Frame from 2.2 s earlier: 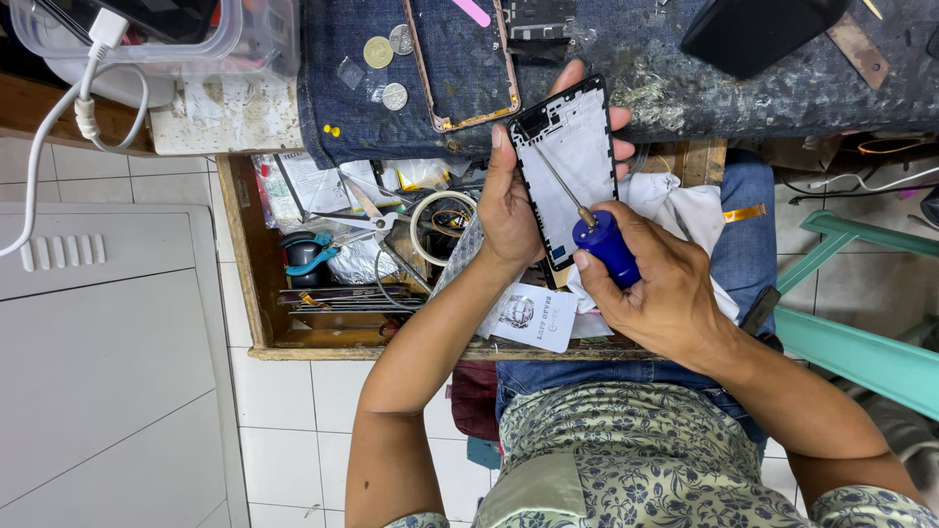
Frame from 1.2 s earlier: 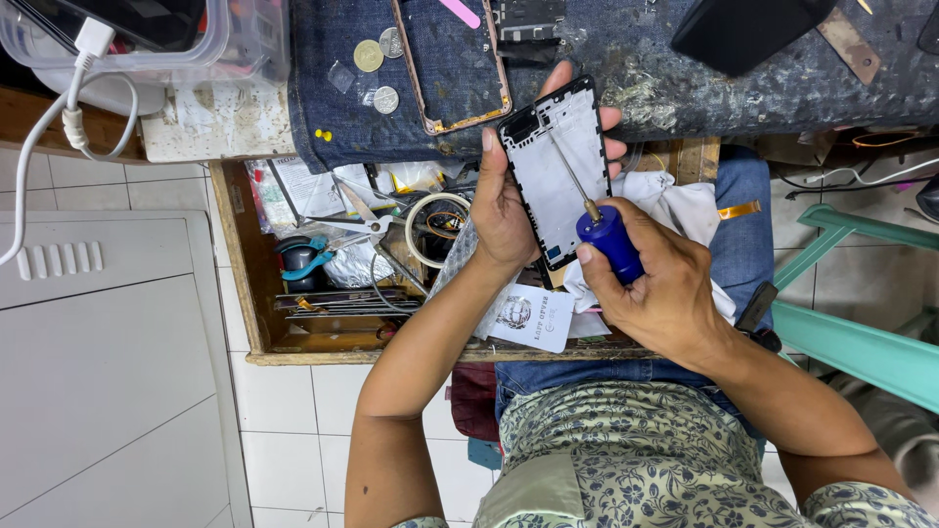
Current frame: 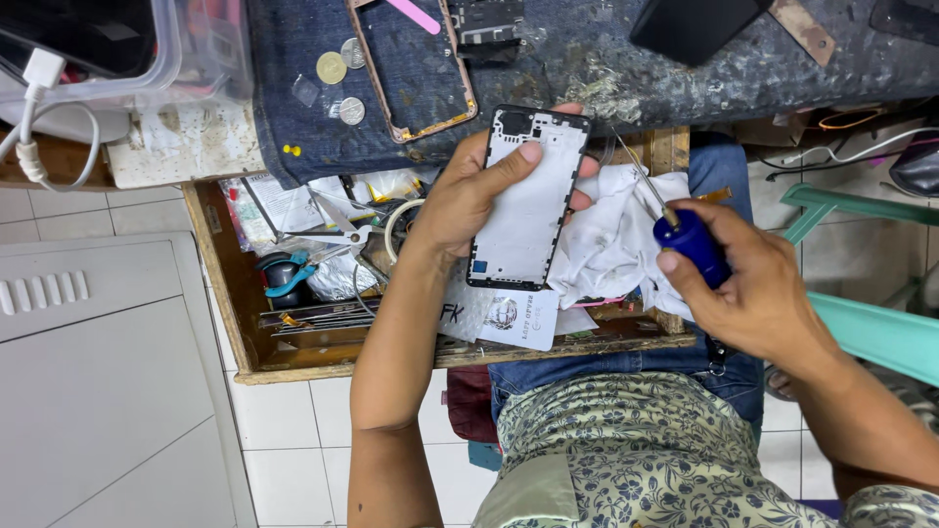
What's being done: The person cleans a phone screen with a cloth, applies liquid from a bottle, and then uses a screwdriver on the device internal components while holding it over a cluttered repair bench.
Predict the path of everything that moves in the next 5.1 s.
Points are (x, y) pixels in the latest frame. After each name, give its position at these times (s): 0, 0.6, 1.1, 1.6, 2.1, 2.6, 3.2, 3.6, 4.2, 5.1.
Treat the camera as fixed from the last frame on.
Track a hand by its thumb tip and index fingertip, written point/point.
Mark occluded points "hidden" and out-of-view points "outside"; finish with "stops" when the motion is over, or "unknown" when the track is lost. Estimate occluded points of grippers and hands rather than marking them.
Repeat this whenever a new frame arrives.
black phone frame with white backing: (527, 199) (555, 267) (583, 294) (544, 165) (467, 93) (487, 105) (485, 106) (487, 109) (483, 109) (473, 101)
blue-handled screwdriver: (685, 239) (702, 225) (707, 244) (654, 256) (620, 282) (607, 292) (607, 285) (593, 290) (569, 297) (583, 292)
left hand: (537, 145)/(569, 107) (599, 246)/(618, 246) (580, 225)/(630, 250) (465, 263)/(567, 97) (456, 138)/(516, 62) (399, 134)/(542, 87) (402, 118)/(545, 102) (402, 120)/(542, 89) (397, 119)/(534, 75) (393, 113)/(526, 66)
right hand: (662, 261)/(677, 211) (647, 265)/(672, 204) (657, 277)/(672, 227) (618, 236)/(646, 213) (600, 294)/(600, 248) (589, 307)/(602, 267) (589, 301)/(601, 263) (578, 306)/(589, 269) (555, 312)/(566, 273) (569, 309)/(580, 270)

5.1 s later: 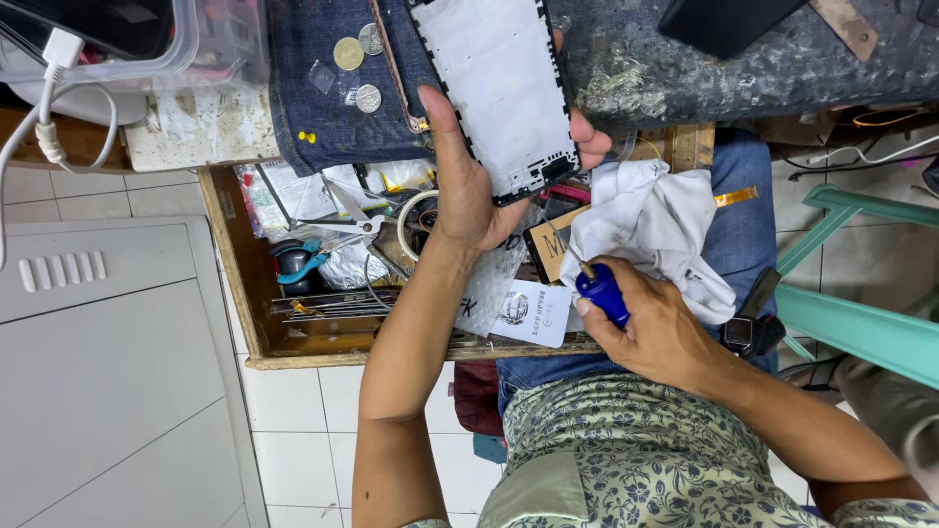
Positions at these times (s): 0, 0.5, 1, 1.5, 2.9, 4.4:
black phone frame with white backing: (496, 91) (540, 104) (536, 105) (537, 105) (536, 104) (512, 96)
blue-handled screwdriver: (599, 289) (673, 259) (676, 248) (675, 245) (638, 248) (641, 258)
left hand: (415, 101)/(550, 56) (457, 85)/(580, 112) (459, 84)/(576, 117) (460, 83)/(578, 118) (456, 83)/(577, 117) (426, 76)/(558, 96)
right hand: (584, 306)/(596, 268) (661, 289)/(668, 224) (666, 278)/(676, 216) (660, 278)/(674, 216) (634, 277)/(634, 216) (626, 286)/(626, 229)

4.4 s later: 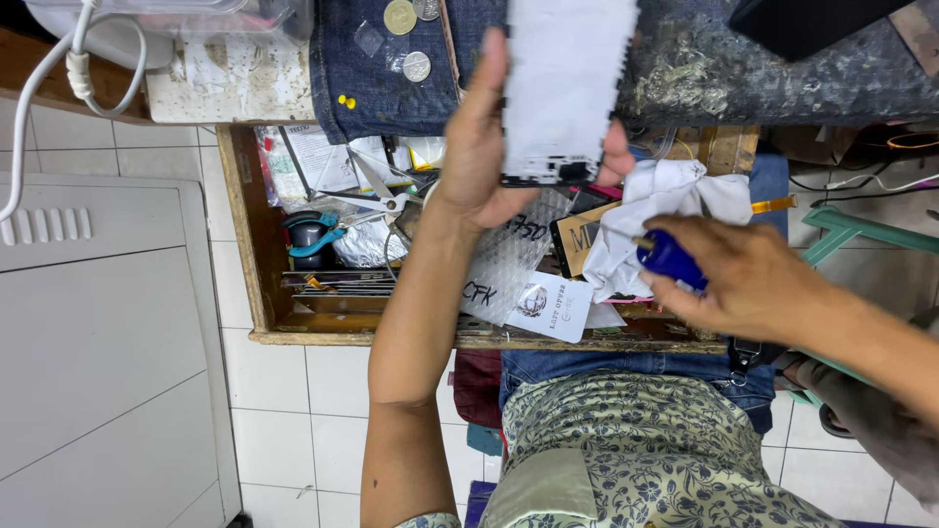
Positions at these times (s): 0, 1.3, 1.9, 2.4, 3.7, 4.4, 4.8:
black phone frame with white backing: (566, 76) (479, 45) (480, 42) (472, 34) (497, 72) (509, 84) (490, 81)
blue-handled screwdriver: (668, 257) (525, 288) stops
black bottle with yellow nozzle: (814, 19) (670, 130) (697, 100) outside outside stops
white cloth: (663, 217) (663, 217) (663, 217) (663, 217) (622, 253) (623, 234) (613, 241)
left hand: (480, 47)/(612, 81) (409, 82)/(568, 58) (410, 83)/(567, 58) (400, 81)/(549, 42) (435, 139)/(554, 56) (457, 174)/(555, 60) (431, 162)/(534, 38)
right hand: (648, 284)/(652, 227) (673, 159)/(628, 142) (689, 130)/(652, 115) (825, 41)/outside (570, 187)/(581, 155) (591, 171)/(599, 170) (599, 187)/(606, 175)

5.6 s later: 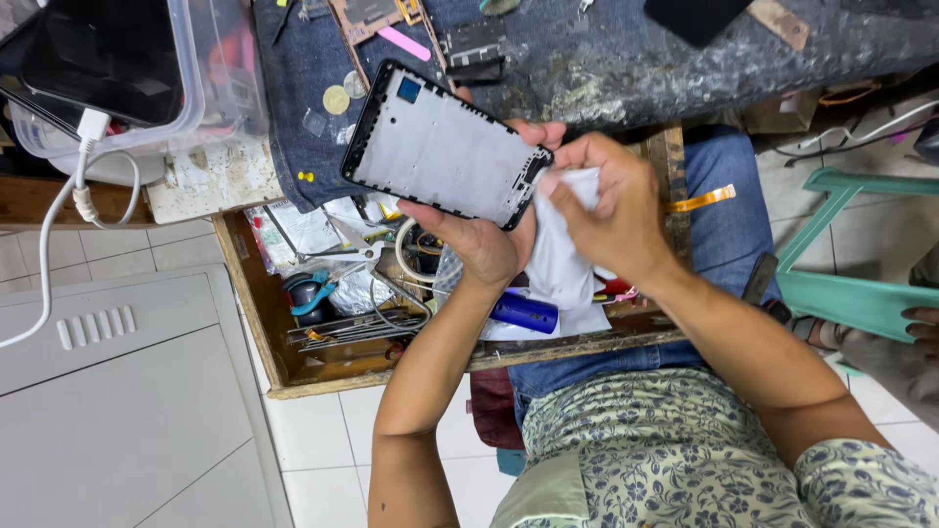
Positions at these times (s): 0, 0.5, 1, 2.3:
black phone frame with white backing: (445, 150) (447, 143) (435, 143) (421, 131)
white cloth: (566, 242) (567, 241) (554, 262) (577, 261)
left hand: (398, 210)/(468, 102) (398, 204)/(471, 101) (390, 211)/(455, 95) (367, 172)/(464, 97)
right hand: (548, 180)/(555, 167) (548, 177)/(549, 176) (543, 227)/(537, 214) (640, 185)/(628, 169)

